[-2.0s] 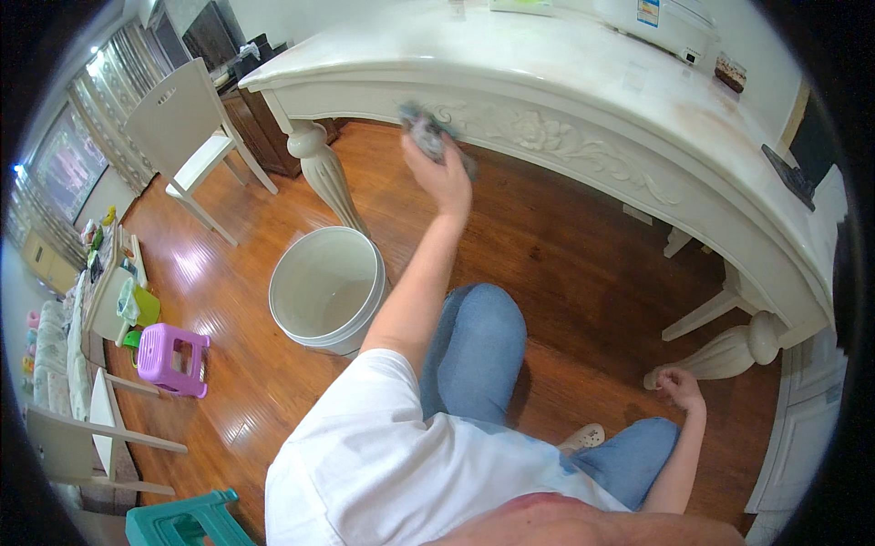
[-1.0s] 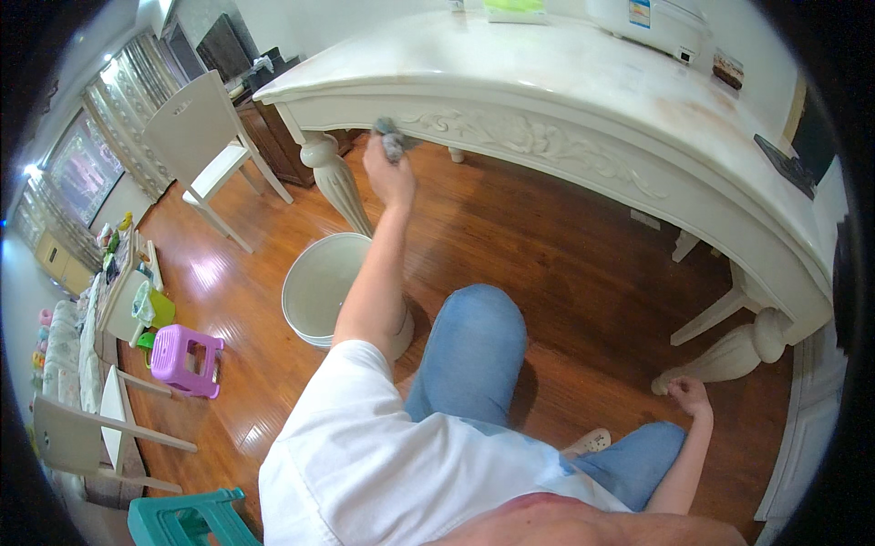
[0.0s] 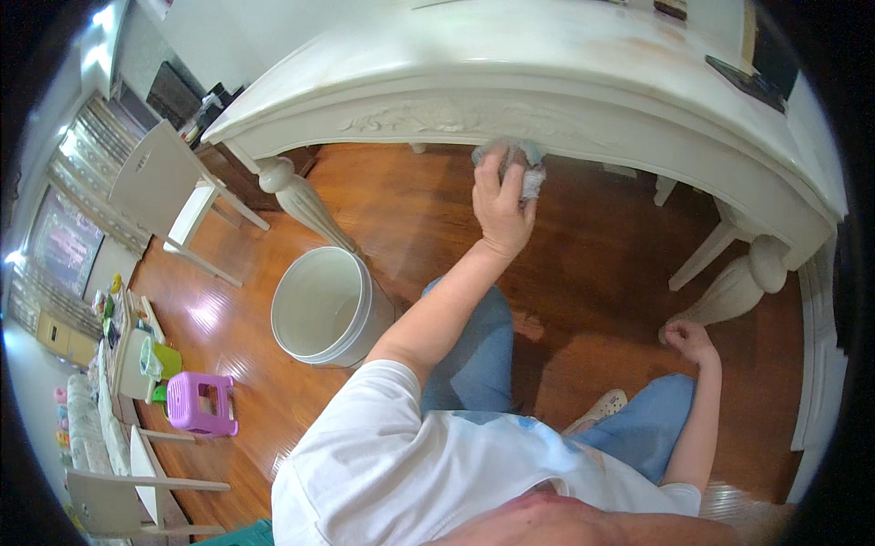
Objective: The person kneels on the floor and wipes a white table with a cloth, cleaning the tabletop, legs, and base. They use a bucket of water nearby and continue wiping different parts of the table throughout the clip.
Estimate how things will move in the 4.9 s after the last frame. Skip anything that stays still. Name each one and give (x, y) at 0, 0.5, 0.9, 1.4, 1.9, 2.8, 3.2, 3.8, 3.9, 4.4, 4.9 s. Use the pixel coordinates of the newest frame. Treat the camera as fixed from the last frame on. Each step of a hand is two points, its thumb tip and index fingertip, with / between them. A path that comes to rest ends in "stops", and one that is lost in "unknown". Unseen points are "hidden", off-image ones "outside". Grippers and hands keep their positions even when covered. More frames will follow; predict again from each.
gray cloth with blue trim: (511, 154) (629, 176) (417, 120) (554, 102) (707, 155) (653, 261) (683, 246) (708, 238) (708, 238) (713, 238) (726, 248)
gray cloth with pink trim: hidden hidden (388, 117) (575, 128) (720, 182) (614, 246) (602, 224) (603, 225) (601, 228) (599, 232) (594, 234)
left hand: (521, 186)/(514, 160) (621, 214)/(635, 178) (443, 111)/(394, 104) (593, 143)/(538, 91) (693, 209)/(717, 151) (628, 255)/(641, 221) (604, 219)/(617, 196) (602, 222)/(611, 203) (603, 223)/(610, 206) (600, 226)/(607, 209) (597, 230)/(602, 210)
right hand: (667, 335)/(669, 332) (665, 346)/(668, 341) (665, 346)/(669, 339) (653, 347)/(657, 338) (655, 349)/(659, 341) (694, 273)/(681, 261) (720, 221)/(714, 208) (741, 208)/(735, 209) (742, 208)/(735, 207) (740, 221)/(732, 211) (763, 231)/(755, 225)

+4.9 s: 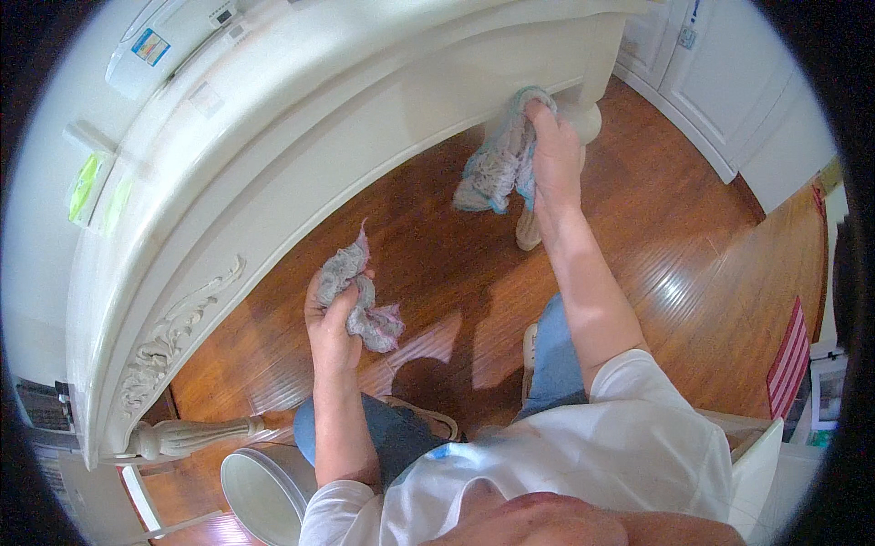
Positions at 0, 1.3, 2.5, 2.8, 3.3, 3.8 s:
gray cloth with blue trim: (500, 161) (527, 137) (340, 249) (297, 286) (241, 350) (206, 394)
gray cloth with pink trim: (357, 291) (363, 293) (376, 329) (402, 350) (409, 298) (407, 296)
left hand: (354, 288)/(345, 259) (360, 290)/(355, 264) (368, 307)/(363, 284) (379, 298)/(374, 280) (417, 312)/(412, 294) (410, 310)/(415, 297)
right hand: (531, 100)/(517, 99) (554, 89)/(539, 90) (340, 200)/(340, 204) (287, 249)/(287, 251) (218, 317)/(226, 320) (175, 370)/(188, 373)

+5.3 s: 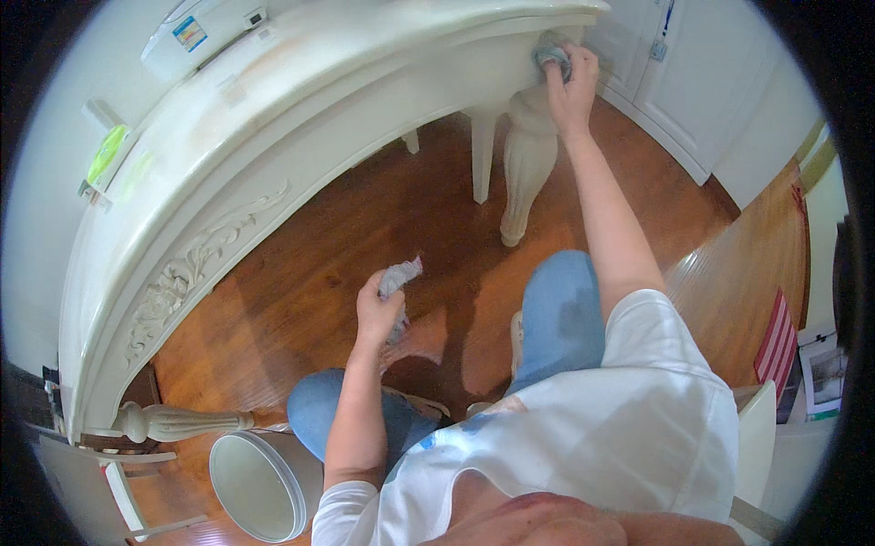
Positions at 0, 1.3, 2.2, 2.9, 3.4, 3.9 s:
gray cloth with blue trim: (552, 60) (579, 142) (557, 107) (508, 194) (555, 140) (554, 149)
gray cloth with pink trim: (396, 289) (416, 313) (446, 221) (475, 211) (467, 201) (462, 199)
left hand: (398, 294)/(397, 276) (419, 312)/(417, 295) (455, 211)/(448, 195) (479, 194)/(476, 182) (472, 191)/(467, 180) (466, 189)/(461, 175)
right hand: (550, 62)/(562, 50) (607, 127)/(590, 120) (554, 105)/(558, 96) (496, 172)/(487, 160) (565, 107)/(559, 104) (535, 88)/(522, 88)

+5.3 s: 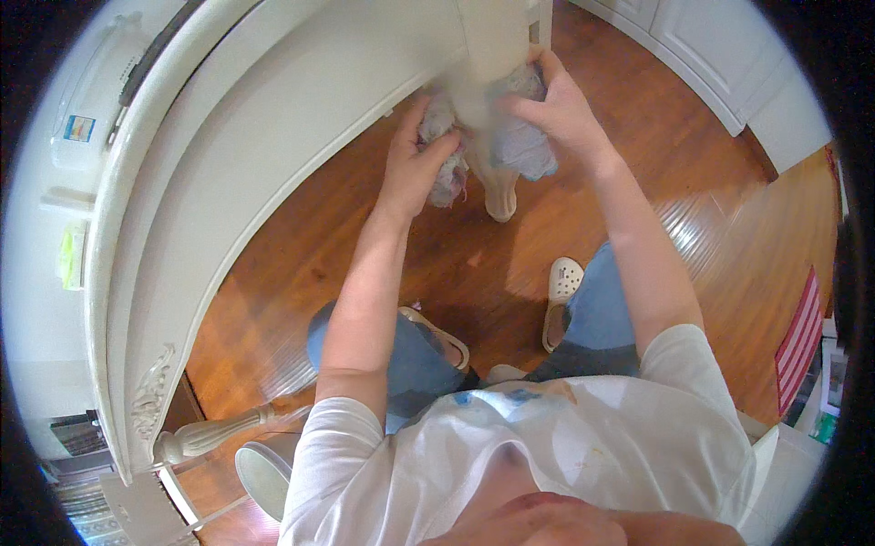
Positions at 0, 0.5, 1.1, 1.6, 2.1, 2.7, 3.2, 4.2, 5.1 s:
gray cloth with blue trim: (522, 130) (517, 124) (508, 139) (530, 123) (537, 116) (521, 127) (521, 118) (519, 166) (545, 96)
gray cloth with pink trim: (443, 147) (442, 148) (446, 151) (451, 149) (444, 142) (437, 96) (434, 116) (428, 156) (455, 138)
left hand: (458, 136)/(429, 96) (451, 131)/(421, 91) (457, 134)/(428, 93) (462, 134)/(426, 95) (458, 125)/(431, 97) (416, 58)/(420, 51) (420, 54)/(420, 51) (413, 154)/(405, 137) (415, 48)/(419, 50)
right hand: (496, 100)/(510, 55) (513, 88)/(519, 56) (488, 106)/(529, 60) (522, 60)/(517, 48) (504, 43)/(487, 48) (526, 112)/(524, 72) (508, 52)/(498, 56) (558, 122)/(543, 95) (481, 33)/(473, 32)

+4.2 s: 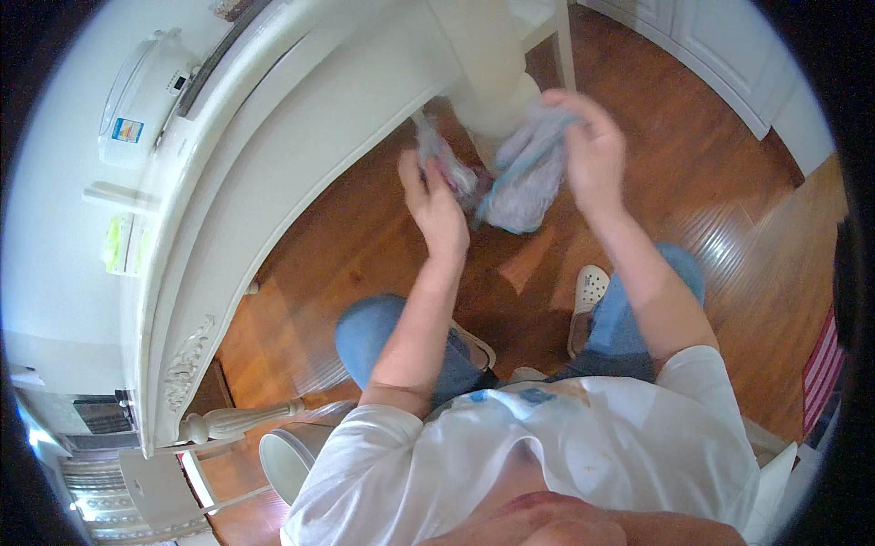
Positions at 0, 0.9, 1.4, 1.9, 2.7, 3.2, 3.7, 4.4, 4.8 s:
gray cloth with blue trim: (528, 171) (561, 105) (527, 129) (500, 124) (550, 115) (544, 127) (521, 136) (538, 128) (525, 130)
gray cloth with pink trim: (448, 164) (475, 148) (488, 141) (465, 132) (448, 197) (461, 196) (458, 200) (442, 204) (451, 202)
left hand: (434, 162)/(428, 147) (435, 65)/(441, 66) (459, 83)/(446, 77) (473, 135)/(452, 116) (430, 177)/(430, 159) (454, 172)/(450, 159) (454, 182)/(449, 168) (434, 184)/(432, 171) (441, 181)/(438, 168)
right hand: (562, 128)/(546, 103) (496, 48)/(490, 47) (514, 87)/(521, 60) (496, 175)/(483, 142) (535, 58)/(520, 58) (535, 85)/(538, 69) (528, 112)/(535, 78) (534, 76)/(522, 74) (526, 120)/(531, 83)

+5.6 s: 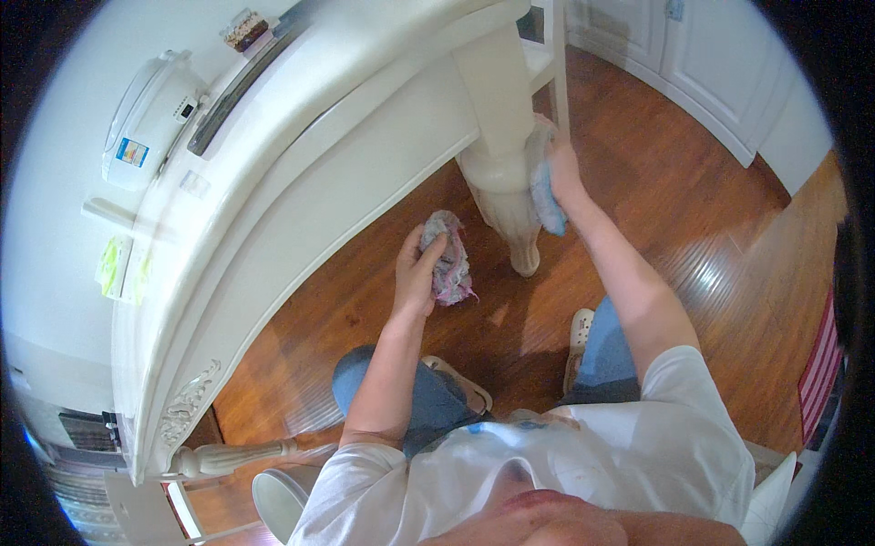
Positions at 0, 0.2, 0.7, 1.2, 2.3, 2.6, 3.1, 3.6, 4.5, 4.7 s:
gray cloth with blue trim: (544, 184) (530, 187) (529, 202) (540, 180) (546, 169) (540, 183) (524, 213) (554, 183) (520, 204) (524, 203)
right hand: (537, 138)/(524, 117) (540, 168)/(537, 129) (546, 188)/(532, 144) (532, 128)/(516, 109) (530, 110)/(512, 100) (549, 160)/(532, 114) (543, 208)/(542, 147) (539, 122)/(523, 107) (532, 208)/(506, 182) (539, 191)/(517, 166)

